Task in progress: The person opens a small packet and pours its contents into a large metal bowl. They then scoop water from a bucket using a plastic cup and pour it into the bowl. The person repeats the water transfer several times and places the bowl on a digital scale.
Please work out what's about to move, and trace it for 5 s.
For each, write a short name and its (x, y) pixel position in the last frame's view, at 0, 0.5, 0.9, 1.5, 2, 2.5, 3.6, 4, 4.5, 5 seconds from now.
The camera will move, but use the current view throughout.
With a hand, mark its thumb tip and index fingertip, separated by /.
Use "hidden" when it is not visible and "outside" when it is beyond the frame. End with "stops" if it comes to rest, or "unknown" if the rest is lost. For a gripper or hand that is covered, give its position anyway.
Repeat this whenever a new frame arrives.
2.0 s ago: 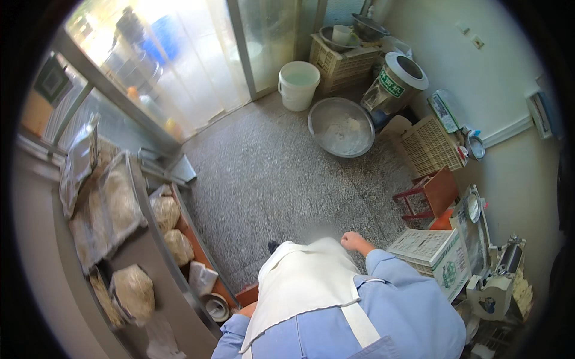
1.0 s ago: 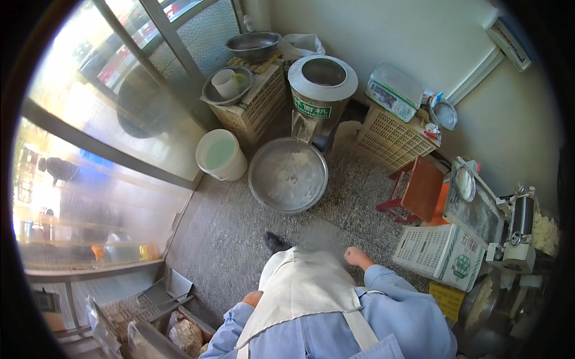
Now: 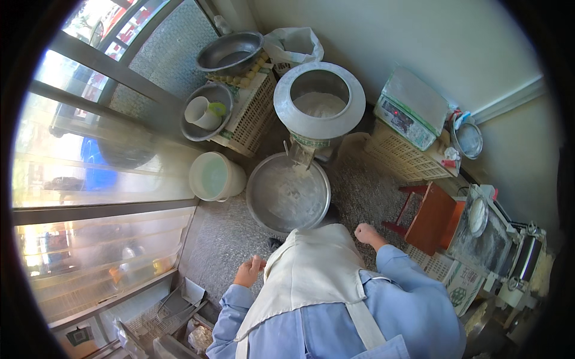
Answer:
left hand: (255, 255)/(265, 265) (256, 230)/(285, 236) (239, 226)/(254, 223) (172, 237)/(194, 221) (207, 224)/(228, 225) (272, 201)/(286, 198) (230, 224)/(238, 226) (240, 223)/(253, 233) (272, 236)/(280, 244) (277, 238)/(274, 249)
right hand: (353, 232)/(356, 234) (249, 260)/(244, 251) (203, 266)/(214, 252) (190, 271)/(174, 235) (222, 257)/(214, 238) (275, 206)/(280, 201) (238, 230)/(242, 229) (248, 225)/(248, 232) (271, 234)/(275, 211) (270, 241)/(271, 219)

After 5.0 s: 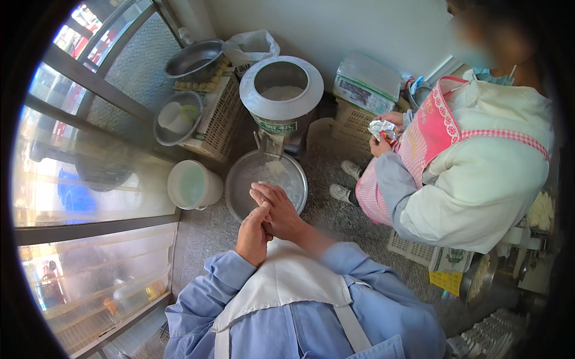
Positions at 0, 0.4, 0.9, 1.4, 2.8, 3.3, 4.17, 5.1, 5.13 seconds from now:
left hand: (263, 206)/(263, 219) (267, 204)/(266, 218) (265, 207)/(263, 221) (260, 207)/(257, 223) (264, 199)/(273, 197) (260, 198)/(268, 196) (283, 217)/(286, 209) (216, 169)/(238, 171) (207, 159)/(229, 162)
right hand: (257, 214)/(254, 190) (260, 213)/(256, 193) (258, 214)/(254, 195) (252, 215)/(246, 197) (250, 212)/(245, 196) (250, 212)/(246, 199) (238, 257)/(218, 252) (297, 199)/(290, 177) (309, 195)/(305, 174)

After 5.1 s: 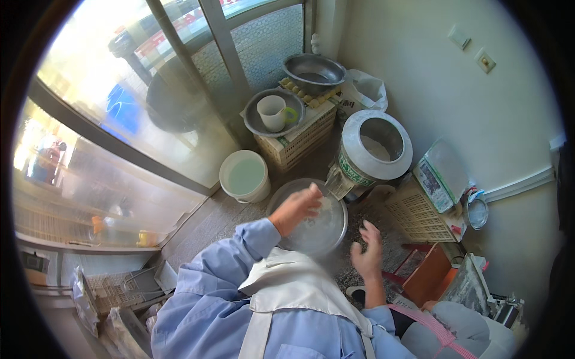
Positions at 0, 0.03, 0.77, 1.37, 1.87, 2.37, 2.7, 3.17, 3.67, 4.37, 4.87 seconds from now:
large shiny steel bowl: (314, 71) (314, 71) (315, 70) (316, 76) (353, 82) (428, 140) (448, 169) stops
left hand: (312, 190)/(323, 200) (308, 176)/(319, 187) (299, 86)/(303, 92) (312, 93)/(308, 92) (325, 99)/(329, 100) (400, 150)/(401, 151) (425, 175)/(425, 177) (424, 179)/(426, 178) (421, 179)/(421, 181) (411, 183)/(412, 189) (403, 191)/(403, 196)
right hand: (355, 249)/(362, 229) (364, 250)/(371, 232) (328, 321)/(327, 323) (280, 326)/(276, 327) (321, 327)/(320, 326) (339, 341)/(337, 342) (361, 331)/(360, 331) (398, 306)/(395, 305) (460, 255)/(461, 254) (483, 215)/(482, 217) (478, 220)/(478, 218)

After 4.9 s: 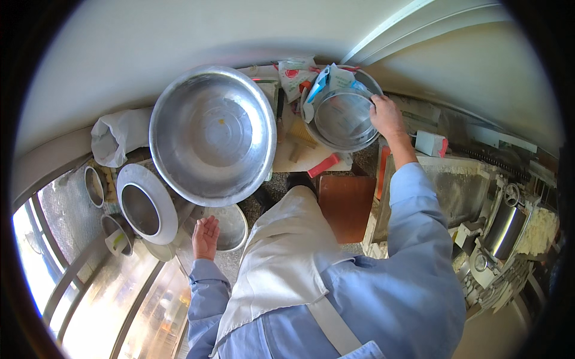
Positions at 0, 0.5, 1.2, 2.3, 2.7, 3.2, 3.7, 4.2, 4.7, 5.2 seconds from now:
small round metal sieve: (346, 118) (401, 173) (399, 209) stops
white and blue printed packet: (343, 113) (343, 113) (343, 113) (349, 111) (373, 120) (270, 206) (254, 213) (254, 208) (175, 235) (126, 264)
left hand: (197, 222)/(205, 220) (204, 218)/(207, 219) (207, 219)/(209, 220) (217, 241)/(220, 242) (230, 231)/(231, 227) (264, 232)/(265, 226) (259, 227)/(259, 223) (244, 229)/(247, 222) (189, 250)/(196, 243) (142, 280)/(142, 268)
right hand: (373, 106)/(373, 100) (403, 192)/(402, 192) (405, 196)/(407, 197) (371, 106)/(367, 100) (393, 120)/(394, 115) (292, 220)/(293, 209) (285, 230)/(290, 226) (282, 221)/(284, 219) (223, 234)/(202, 240) (146, 242)/(134, 249)

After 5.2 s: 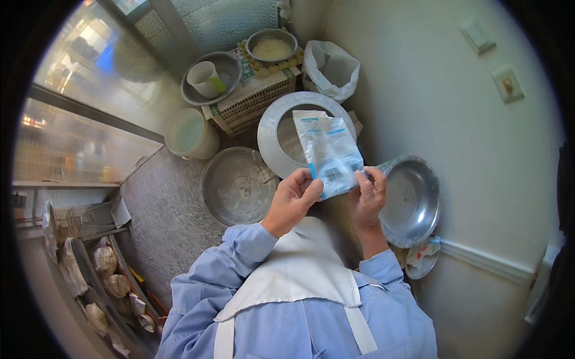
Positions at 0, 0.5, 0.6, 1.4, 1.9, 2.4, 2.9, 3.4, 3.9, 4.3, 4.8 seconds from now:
white and blue printed packet: (328, 153) (359, 68) (352, 72) hidden hidden hidden hidden hidden hidden hidden hidden
white packet with red logo: (428, 245) (428, 245) (428, 245) (428, 245) (428, 245) (428, 245) (425, 246) (421, 264) (421, 273) (419, 266) (414, 260)
left hand: (321, 183)/(323, 176) (257, 191)/(259, 192) (257, 193)/(260, 194) (262, 202)/(266, 200) (282, 206)/(283, 207) (329, 234)/(328, 234) (336, 244)/(333, 243) (342, 241)/(339, 240) (342, 243)/(338, 242) stops
right hand: (359, 182)/(358, 171) (359, 80)/(365, 82) (350, 80)/(360, 80) (352, 179)/(355, 171) (372, 251)/(377, 247) (413, 261)/(416, 261) (424, 252)/(423, 251) (415, 275)/(414, 274) (415, 285)/(413, 282) (409, 275)/(410, 274) (413, 266)/(413, 268)

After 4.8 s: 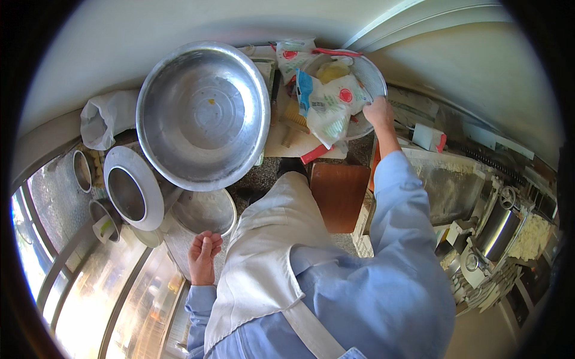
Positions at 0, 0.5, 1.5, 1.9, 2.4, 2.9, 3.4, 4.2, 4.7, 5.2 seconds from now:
cigarette: hidden hidden hidden hidden hidden (373, 75) (335, 169) (188, 320) stops
left hand: (206, 238)/(210, 234) (209, 239)/(212, 235) (213, 236)/(217, 233) (214, 237)/(217, 234) (215, 237)/(219, 233) (216, 236)/(219, 232) (209, 242)/(212, 236) (196, 325)/(195, 314) (190, 326)/(188, 316) (189, 321)/(195, 313)
right hand: (368, 102)/(374, 101) (368, 83)/(368, 86) (380, 88)/(380, 82) (367, 88)/(374, 83) (368, 82)/(373, 80) (371, 80)/(378, 77) (352, 169)/(345, 158) (187, 324)/(177, 317) (182, 333)/(173, 323) (179, 331)/(176, 319)

